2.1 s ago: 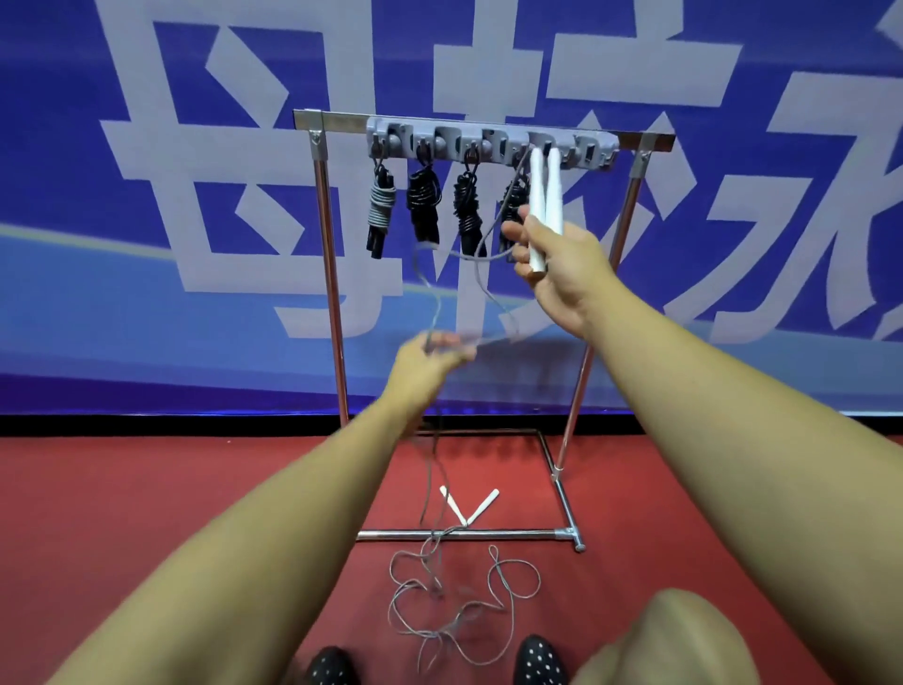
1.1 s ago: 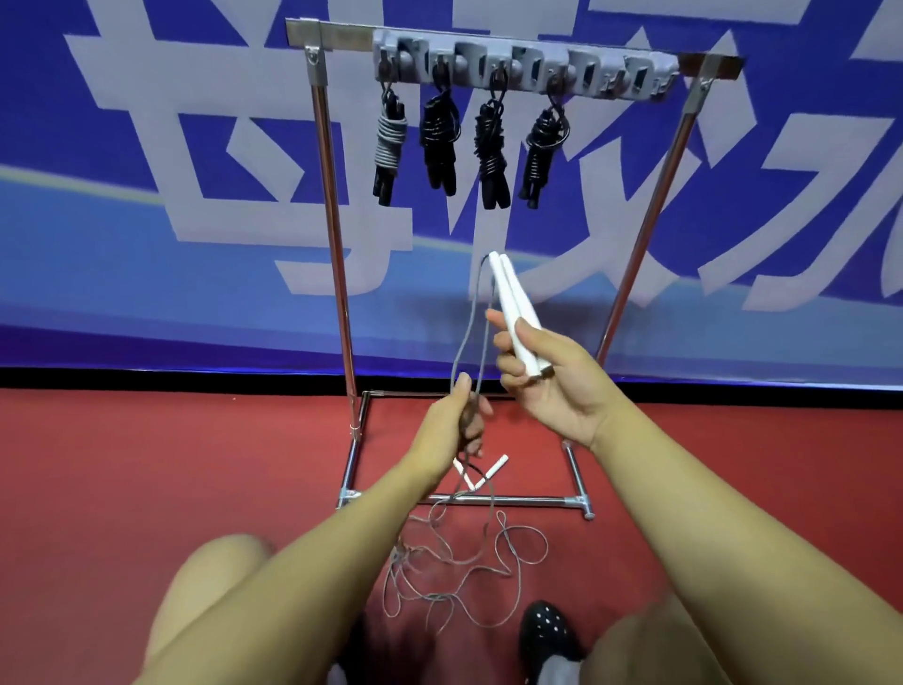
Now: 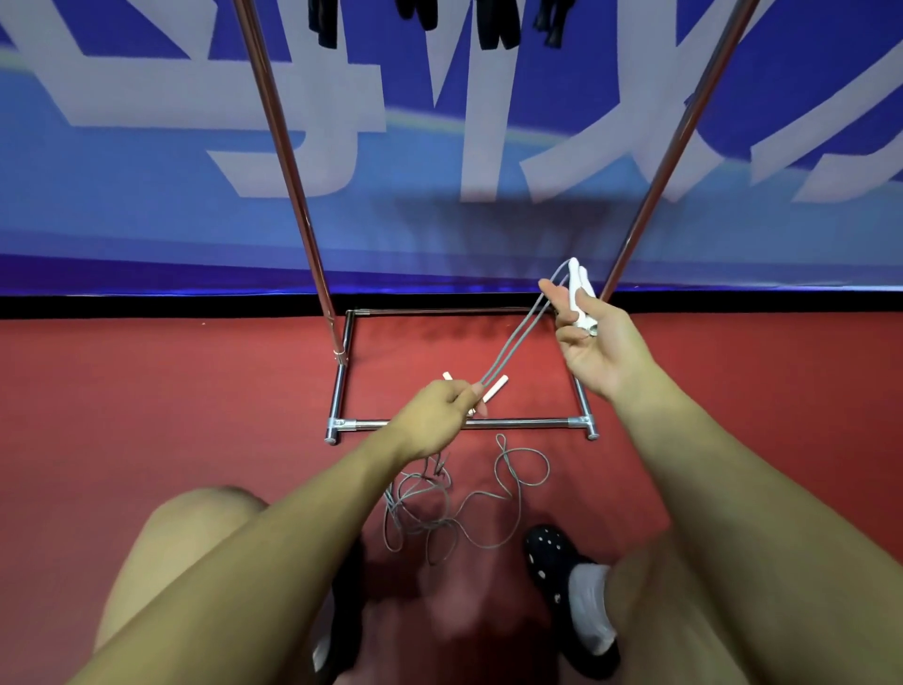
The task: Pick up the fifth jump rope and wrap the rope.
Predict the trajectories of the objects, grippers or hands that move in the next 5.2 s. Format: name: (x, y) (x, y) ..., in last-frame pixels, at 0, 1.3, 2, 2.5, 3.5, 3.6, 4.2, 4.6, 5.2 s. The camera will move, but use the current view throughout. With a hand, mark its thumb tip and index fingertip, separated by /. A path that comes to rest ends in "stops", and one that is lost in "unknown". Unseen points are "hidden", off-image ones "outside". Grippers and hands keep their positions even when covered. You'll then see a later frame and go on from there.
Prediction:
gray jump rope with white handles: (581, 298) (477, 329) (485, 309) (486, 317) (502, 340) (505, 339) (493, 339) (490, 339) (475, 348)
left hand: (481, 384)/(479, 421) (449, 343)/(462, 361) (472, 326)/(479, 345) (482, 330)/(481, 365) (483, 365)/(513, 360) (480, 364)/(510, 355) (478, 357)/(467, 391) (466, 367)/(476, 399) (483, 338)/(481, 402)
right hand: (567, 295)/(567, 270) (481, 342)/(462, 331) (494, 321)/(492, 314) (505, 322)/(497, 327) (492, 376)/(487, 343) (490, 379)/(487, 342) (489, 371)/(486, 350) (485, 345)/(481, 357) (482, 370)/(480, 351)

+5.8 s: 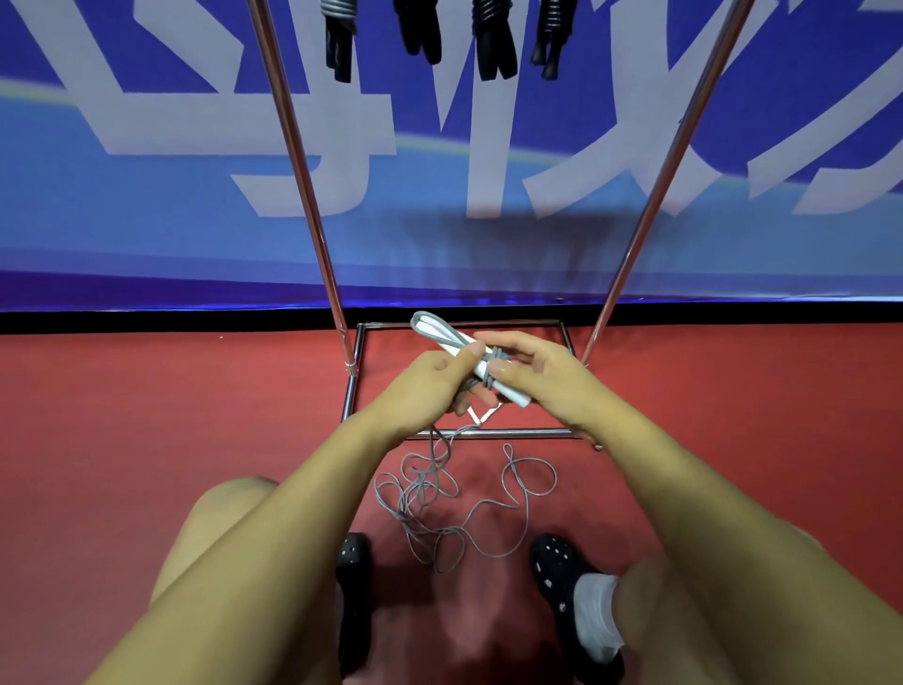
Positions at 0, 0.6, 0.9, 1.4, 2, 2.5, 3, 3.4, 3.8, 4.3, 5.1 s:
gray jump rope with white handles: (473, 360) (491, 366) (490, 360) (492, 343) (487, 355) (498, 367) (502, 347) (488, 368) (484, 364) (493, 385) (516, 352)
left hand: (478, 340)/(491, 399) (500, 351)/(488, 416) (496, 349)/(474, 408) (471, 356)/(485, 401) (504, 363)/(481, 420) (509, 365)/(491, 422) (496, 363)/(494, 389) (488, 387)/(478, 414) (481, 348)/(498, 384) (505, 377)/(510, 399) (496, 371)/(493, 409)
right hand: (486, 367)/(477, 338) (488, 364)/(477, 380) (495, 362)/(493, 367) (501, 336)/(493, 351) (482, 392)/(479, 362) (503, 347)/(493, 379) (497, 359)/(485, 356) (494, 377)/(487, 367) (491, 362)/(475, 349) (479, 422)/(472, 391) (498, 353)/(487, 365)

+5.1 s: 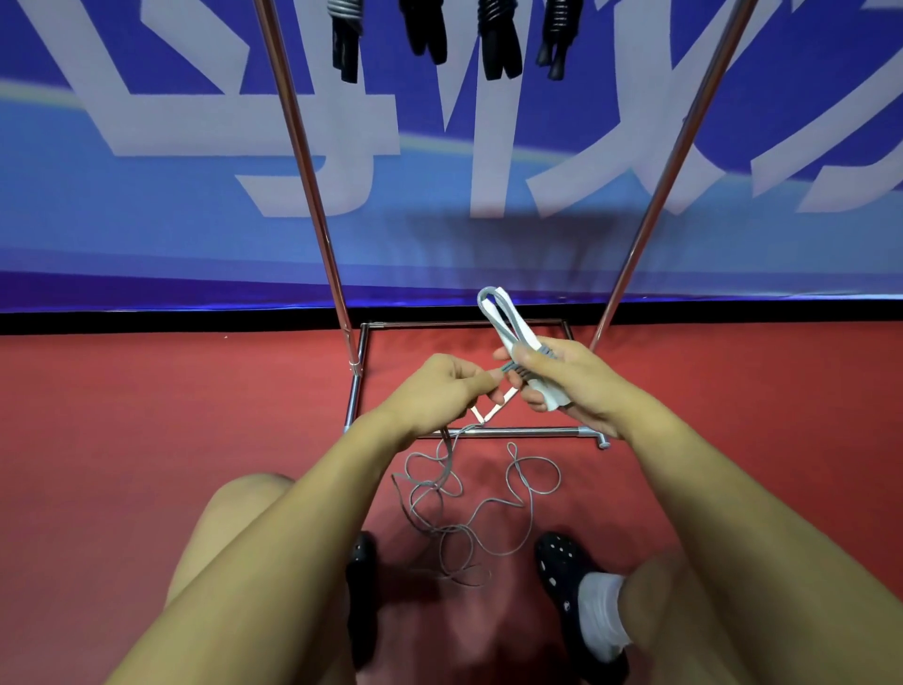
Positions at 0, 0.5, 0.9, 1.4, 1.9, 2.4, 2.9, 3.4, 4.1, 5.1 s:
gray jump rope with white handles: (522, 349) (513, 350) (494, 362) (513, 375) (533, 337) (544, 331) (548, 322) (532, 331) (505, 361) (517, 353)
left hand: (502, 368)/(499, 406) (486, 354)/(486, 396) (492, 333)/(491, 404) (503, 344)/(473, 395) (508, 351)/(499, 413) (494, 359)/(487, 383) (493, 346)/(494, 380) (496, 335)/(451, 372) (504, 342)/(470, 394) (510, 351)/(491, 402)
right hand: (505, 350)/(493, 362) (518, 352)/(495, 356) (495, 388)/(493, 364) (497, 409)/(477, 377) (525, 338)/(514, 354) (548, 312)/(517, 334) (556, 307)/(521, 320) (537, 320)/(512, 330) (495, 394)/(507, 357) (504, 368)/(504, 349)

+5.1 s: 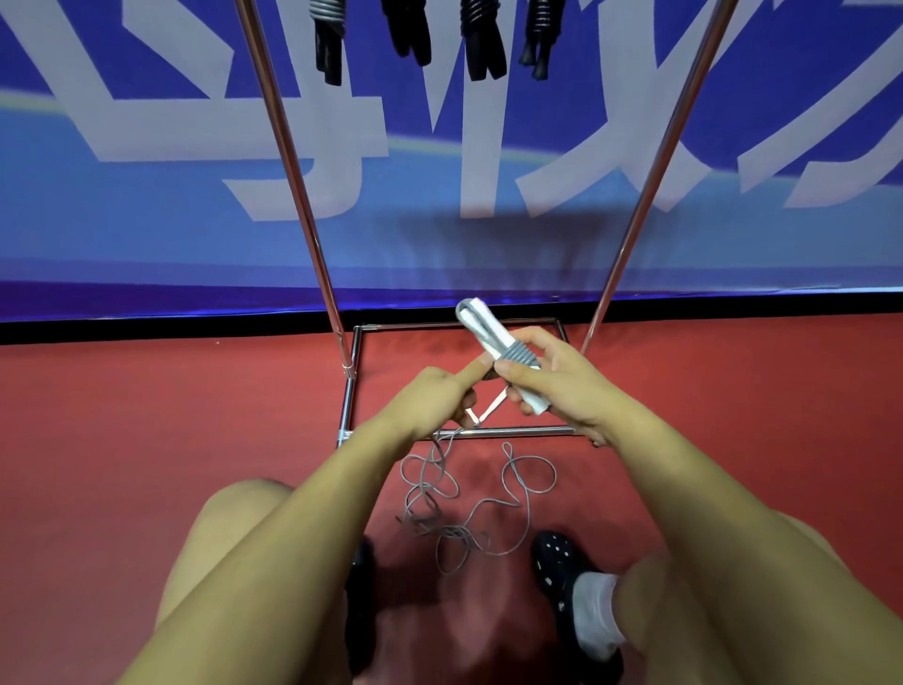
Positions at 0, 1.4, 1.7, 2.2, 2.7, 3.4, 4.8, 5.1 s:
gray jump rope with white handles: (506, 353) (506, 373) (507, 383) (503, 374) (512, 343) (525, 331) (503, 369) (497, 365)
left hand: (500, 352)/(481, 403) (495, 345)/(455, 393) (491, 355)/(456, 399) (483, 348)/(474, 398) (488, 342)/(471, 393) (465, 340)/(479, 379) (487, 350)/(482, 412) (470, 345)/(474, 390)
right hand: (495, 369)/(494, 350) (480, 404)/(488, 370) (475, 415)/(472, 374) (501, 359)/(475, 361) (506, 343)/(496, 330) (521, 335)/(513, 316) (508, 348)/(483, 344) (499, 365)/(484, 345)

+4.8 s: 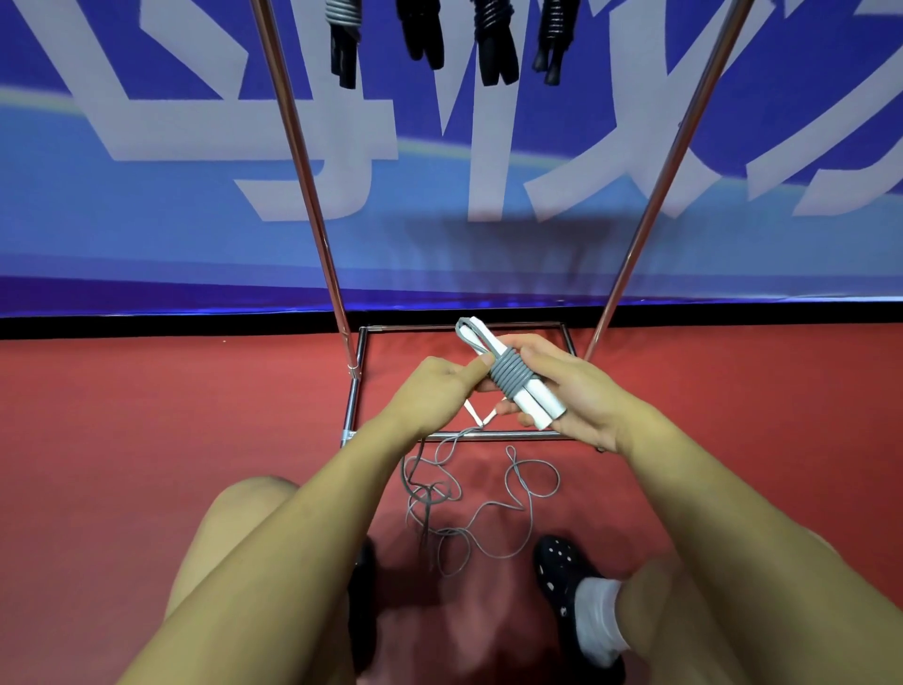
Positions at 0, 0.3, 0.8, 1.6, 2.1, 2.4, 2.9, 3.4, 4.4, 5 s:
gray jump rope with white handles: (511, 371) (504, 368) (517, 386) (563, 345) (567, 346) (563, 348) (554, 367) (544, 364) (521, 400) (511, 390)
left hand: (495, 353)/(490, 414) (479, 348)/(482, 392) (504, 348)/(478, 407) (509, 391)/(495, 408) (455, 359)/(475, 363) (483, 342)/(487, 377) (488, 390)/(483, 442) (468, 378)/(467, 398) (496, 357)/(461, 399) (488, 370)/(493, 415)
right hand: (516, 351)/(491, 347) (506, 368)/(491, 347) (498, 407)/(491, 368) (562, 317)/(533, 328) (566, 314)/(532, 334) (555, 321)/(525, 330) (541, 342)/(531, 357) (530, 341)/(515, 356) (491, 392)/(491, 378) (502, 370)/(487, 360)

